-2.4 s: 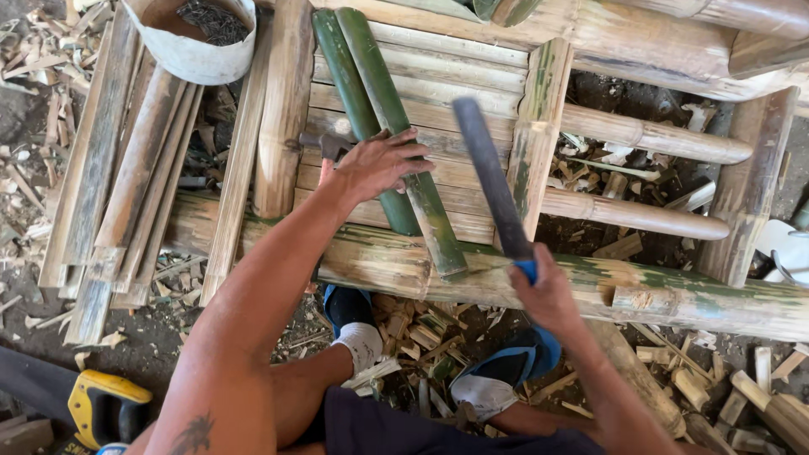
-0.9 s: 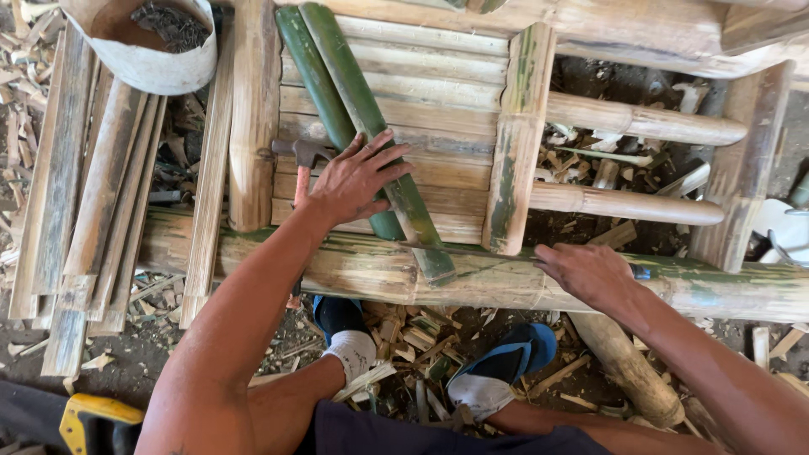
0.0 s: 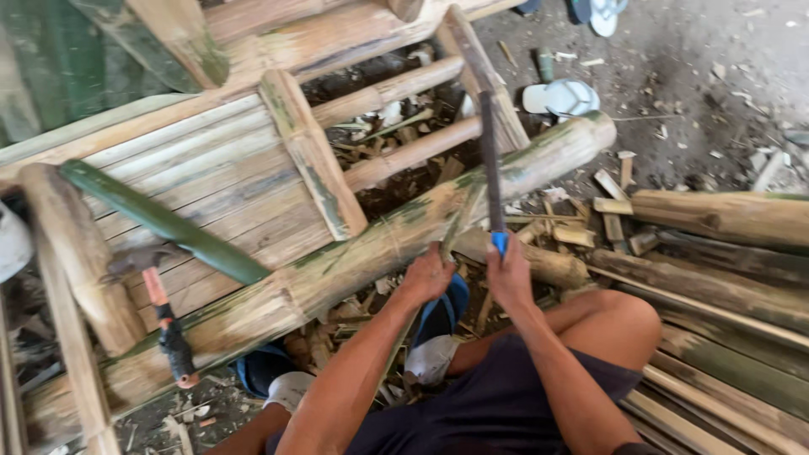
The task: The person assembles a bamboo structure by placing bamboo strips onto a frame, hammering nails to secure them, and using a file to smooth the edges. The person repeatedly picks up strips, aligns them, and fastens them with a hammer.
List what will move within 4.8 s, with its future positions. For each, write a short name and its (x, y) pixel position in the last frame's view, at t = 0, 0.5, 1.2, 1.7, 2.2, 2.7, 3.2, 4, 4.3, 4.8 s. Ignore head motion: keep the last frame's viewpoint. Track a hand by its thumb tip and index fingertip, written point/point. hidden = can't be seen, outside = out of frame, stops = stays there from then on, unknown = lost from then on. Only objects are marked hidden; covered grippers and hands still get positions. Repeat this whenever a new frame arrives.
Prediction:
machete with blue handle: (493, 190) (524, 163) (542, 131) (470, 160) (492, 173) (459, 201) (414, 159) (398, 158) stops
wide green bamboo strip: (455, 234) (455, 231) (445, 228) (456, 207) (481, 209) (442, 263) (141, 240) (139, 206) (131, 207) (128, 225)
left hand: (451, 261)/(438, 243) (446, 261)/(434, 245) (429, 264)/(420, 245) (428, 271)/(417, 249) (433, 278)/(418, 248) (434, 289)/(410, 264) (221, 254)/(235, 220) (204, 236)/(215, 205) (200, 231)/(207, 205) (64, 258)/(47, 226)
right hand: (491, 241)/(504, 226) (500, 225)/(508, 214) (502, 232)/(517, 215) (487, 223)/(500, 211) (493, 234)/(510, 217) (470, 244)/(492, 224) (427, 202)/(436, 181) (263, 257)/(260, 230) (267, 253)/(260, 232) (144, 329)/(165, 276)

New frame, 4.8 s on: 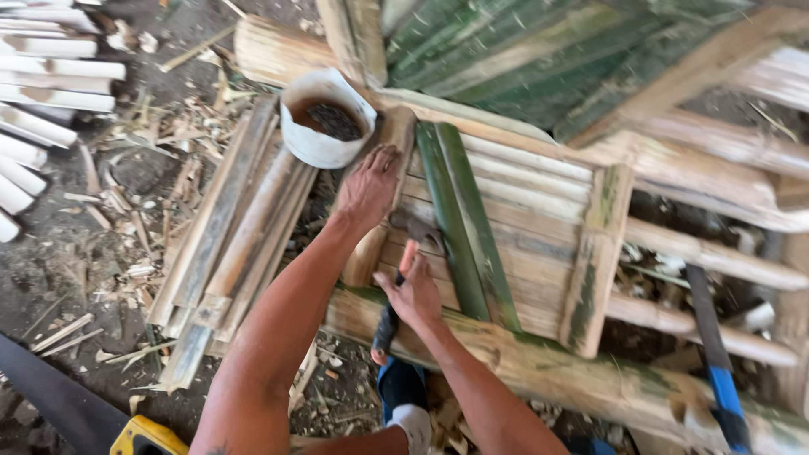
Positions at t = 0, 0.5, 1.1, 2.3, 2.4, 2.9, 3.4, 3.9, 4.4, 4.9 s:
claw hammer with orange and black handle: (399, 278) (408, 275) (412, 276) (577, 370) (573, 367) (554, 350) (563, 334) (551, 335) (573, 344) (542, 349)
white plastic nail container: (326, 119) (282, 191) (280, 192) (289, 178) stops
left hand: (384, 183)/(396, 154) (327, 197)/(321, 207) (306, 171)/(310, 173) (505, 309)/(505, 307) (503, 310)/(501, 307) (504, 309)/(502, 302) (501, 313)/(504, 273) (479, 295)/(503, 264) stops
right hand: (379, 273)/(424, 247) (398, 273)/(413, 258) (396, 270)/(411, 256) (580, 400)/(588, 351) (572, 391)/(579, 340) (555, 380)/(556, 328) (562, 358)/(571, 308) (555, 365)/(558, 320) (566, 364)/(589, 328) (539, 375)/(547, 334)

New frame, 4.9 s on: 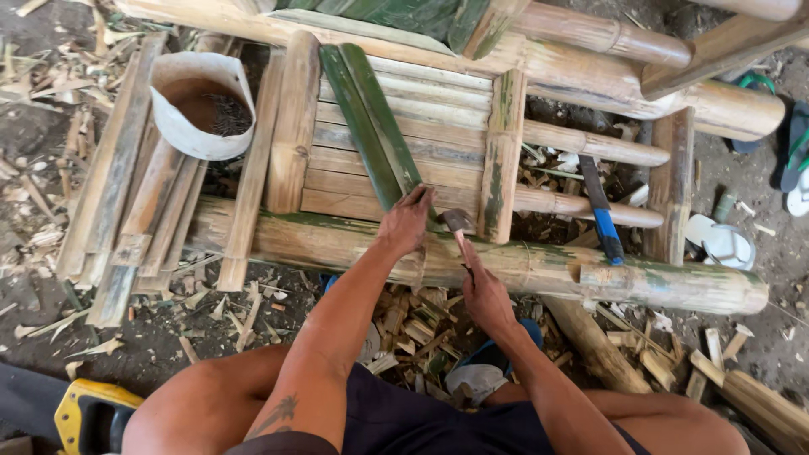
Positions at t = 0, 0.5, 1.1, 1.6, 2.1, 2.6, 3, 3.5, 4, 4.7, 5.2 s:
claw hammer with orange and black handle: (468, 255) (356, 193) (354, 184) (376, 137) (385, 91) (370, 62) (352, 38) (368, 45) (357, 47) (353, 35) (348, 46)
white plastic nail container: (202, 105) (202, 105) (220, 117) (209, 110) stops
left hand: (416, 224)/(432, 189) (275, 128)/(274, 111) (257, 129)/(258, 130) (232, 84)/(232, 88) (346, 50)/(340, 45) (351, 48)/(349, 41) (348, 48)/(343, 37) (351, 60)/(343, 41) (381, 113)/(381, 100) stops
right hand: (468, 278)/(469, 239) (369, 203)/(372, 184) (367, 209)/(382, 185) (399, 158)/(404, 133) (410, 126)/(415, 93) (413, 112)/(406, 71) (397, 90)/(381, 51) (408, 95)/(400, 56) (392, 88)/(399, 87) (382, 78)/(386, 73) (381, 81)/(391, 81)

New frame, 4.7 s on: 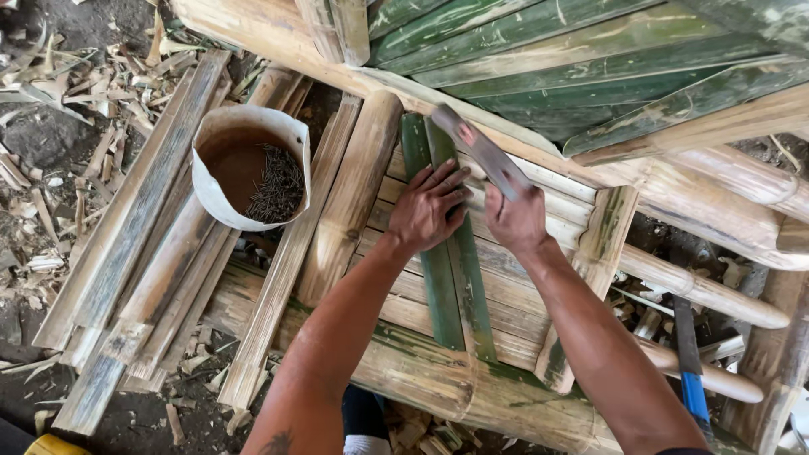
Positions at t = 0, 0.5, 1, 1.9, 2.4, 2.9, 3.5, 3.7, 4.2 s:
claw hammer with orange and black handle: (496, 164) (469, 153) (410, 318) (392, 317) stops
white plastic nail container: (252, 167) (252, 167) (252, 167) (252, 167) (252, 167) (252, 167) (252, 167) (252, 167) (289, 138)
narrow green bamboo strip: (296, 238) (296, 238) (296, 238) (493, 267) (470, 328) (381, 243) (350, 226) (356, 220) (356, 220)
pale tan bamboo strip: hidden hidden hidden (287, 260) (287, 260) (298, 239) (338, 282) (341, 284) (388, 214)
left hand: (463, 206)/(468, 192) (463, 208)/(469, 187) (319, 291)/(327, 270) (372, 372)/(362, 327) (429, 332)/(461, 306) (295, 292)/(289, 265) (356, 317)/(332, 299) (334, 281)/(312, 263) (305, 198)/(306, 185)
right hand: (484, 175)/(490, 168) (478, 170)/(488, 170) (399, 322)/(409, 321) (529, 344)/(595, 310) (563, 404)/(573, 389) (410, 358)/(419, 329) (357, 342)/(352, 344) (350, 360)/(359, 342) (369, 342)/(388, 321)

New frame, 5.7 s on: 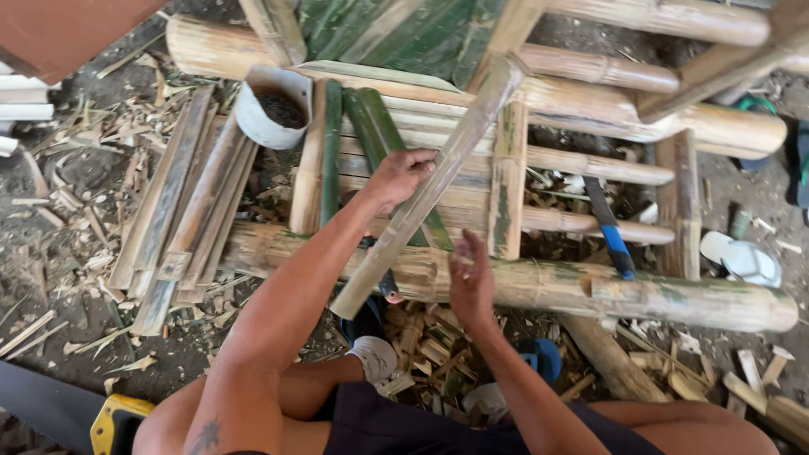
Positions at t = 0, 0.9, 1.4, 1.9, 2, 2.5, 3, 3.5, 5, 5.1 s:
machete with blue handle: (608, 225) (608, 225) (608, 225) (630, 247) (629, 255) (790, 318) (715, 294) (685, 298) (513, 224) (515, 224)
pale tan bamboo strip: (430, 185) (436, 184) (444, 201) (603, 287) (603, 295) (609, 341) (624, 346) (617, 348) (442, 186) (442, 185)
left hand: (434, 168)/(440, 158) (421, 219)/(425, 200) (444, 184)/(422, 171) (572, 307)/(566, 291) (574, 318)/(571, 304) (597, 347)/(584, 335) (610, 358)/(593, 347) (605, 358)/(588, 342) (434, 221)/(472, 214) (433, 219)/(471, 213)
right hand: (452, 253)/(466, 229) (469, 261)/(479, 235) (524, 263)/(529, 250) (630, 277)/(647, 271) (633, 305)/(642, 301) (710, 383)/(739, 384) (686, 369)/(709, 363) (662, 368)/(680, 364) (493, 275)/(505, 270) (493, 275)/(504, 271)

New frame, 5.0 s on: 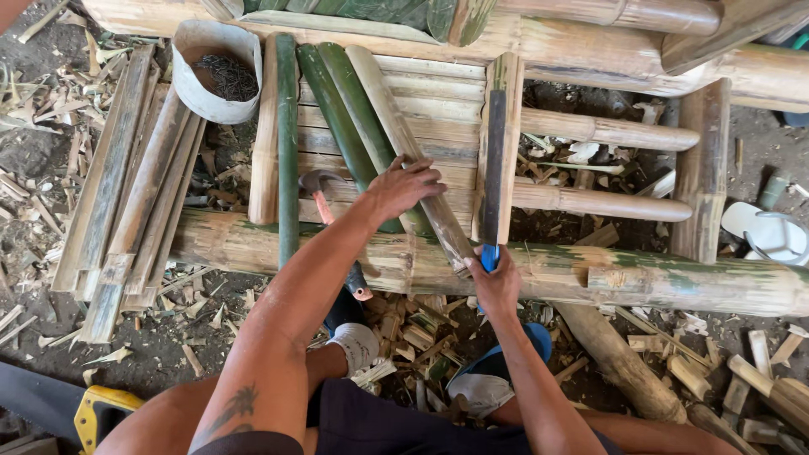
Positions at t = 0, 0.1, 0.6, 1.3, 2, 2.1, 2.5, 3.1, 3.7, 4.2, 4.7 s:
machete with blue handle: (492, 200) (493, 200) (479, 200) (515, 207) (546, 258) (546, 256) (519, 246) (657, 248) (743, 300) (651, 287) (705, 318)
pale tan bamboo strip: (410, 158) (409, 157) (402, 153) (399, 150) (399, 147) (399, 147) (398, 150) (419, 160) (585, 317) (575, 323) (576, 322)
left hand: (402, 199)/(445, 189) (402, 196)/(444, 188) (407, 207)/(436, 179) (415, 208)/(434, 178) (413, 205)/(432, 177) (413, 205)/(432, 178) (412, 203)/(432, 177) (434, 195)/(467, 182) (572, 338)/(565, 312) (564, 345)/(563, 311) (564, 340)/(563, 315)
right hand: (468, 259)/(481, 253) (468, 259)/(481, 254) (465, 257)/(478, 247) (534, 269)/(541, 265) (567, 272)/(579, 272) (566, 271)/(576, 266) (542, 246)/(549, 255) (678, 327)/(712, 302) (661, 364)/(684, 354) (621, 337)/(651, 327) (652, 350)/(667, 342)

